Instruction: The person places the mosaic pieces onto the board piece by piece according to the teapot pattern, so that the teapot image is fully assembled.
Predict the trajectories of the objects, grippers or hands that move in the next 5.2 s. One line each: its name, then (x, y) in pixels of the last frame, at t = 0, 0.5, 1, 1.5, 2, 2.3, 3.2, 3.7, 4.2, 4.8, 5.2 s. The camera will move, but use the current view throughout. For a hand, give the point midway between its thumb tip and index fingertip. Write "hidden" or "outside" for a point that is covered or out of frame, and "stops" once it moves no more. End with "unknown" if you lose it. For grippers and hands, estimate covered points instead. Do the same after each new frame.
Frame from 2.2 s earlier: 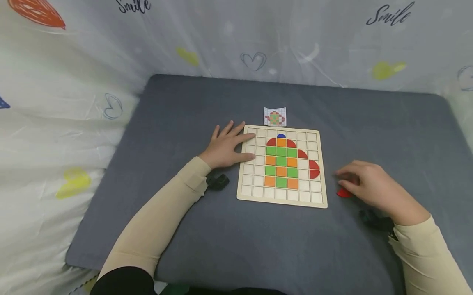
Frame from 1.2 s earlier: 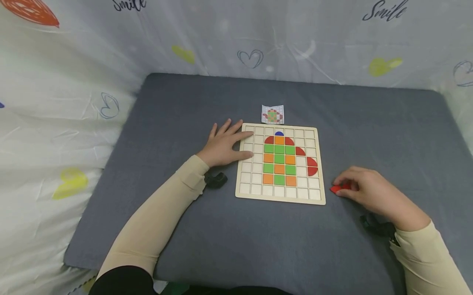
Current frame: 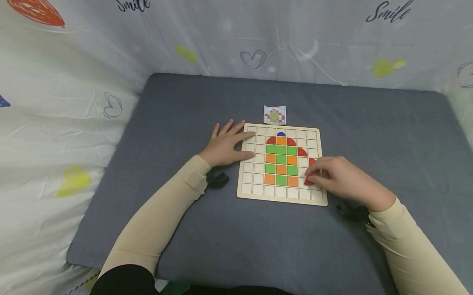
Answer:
red quarter-circle mosaic piece: hidden hidden hidden hidden hidden hidden (356, 181) (350, 174) (340, 164) (300, 152) (279, 151)
right hand: (306, 180) (300, 181) (303, 186) (303, 186) (324, 176) (340, 178) (352, 183) (351, 178) (338, 166) (298, 155) (277, 152)

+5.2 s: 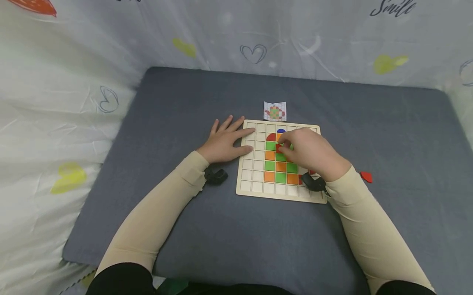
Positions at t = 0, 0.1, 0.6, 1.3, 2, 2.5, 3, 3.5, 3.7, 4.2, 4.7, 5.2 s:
red quarter-circle mosaic piece: (279, 148) (274, 148) (260, 152) (256, 154) stops
red quarter-circle mosaic piece: (348, 187) (348, 187) (348, 187) (348, 187) (348, 187) (347, 187) (346, 187) (346, 187) (346, 187) (343, 187) (330, 177) (293, 161)
right hand: (277, 149) (273, 149) (259, 151) (255, 153) (263, 156) (281, 172) (319, 173) (342, 186) (342, 188) (338, 189) (331, 178) (293, 162)

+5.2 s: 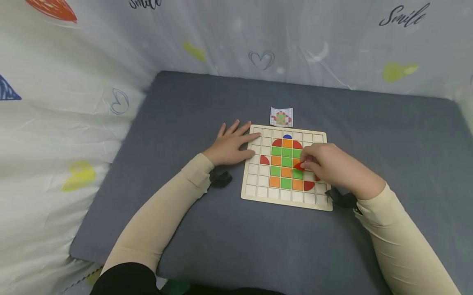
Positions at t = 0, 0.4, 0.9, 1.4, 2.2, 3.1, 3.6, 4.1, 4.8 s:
red quarter-circle mosaic piece: (299, 166) (268, 163) (255, 159) stops
red quarter-circle mosaic piece: (373, 185) (373, 185) (373, 185) (373, 185) (373, 185) (373, 185) (373, 185) (372, 182) (354, 177)
right hand: (299, 167) (270, 165) (255, 158) (252, 158) (280, 160) (346, 166) (368, 176) (368, 182) (350, 180)

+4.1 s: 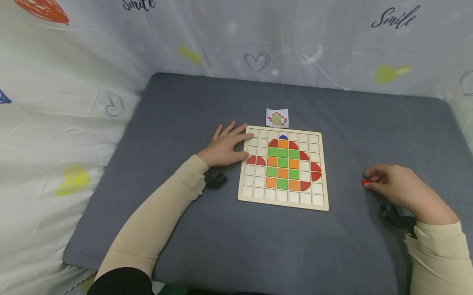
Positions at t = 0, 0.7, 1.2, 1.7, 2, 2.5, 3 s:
red quarter-circle mosaic piece: (366, 182) (348, 177) (307, 163) (274, 164) (262, 166) (261, 170) hidden
right hand: (362, 181) (345, 180) (304, 169) (273, 169) (262, 169) (258, 171) unknown

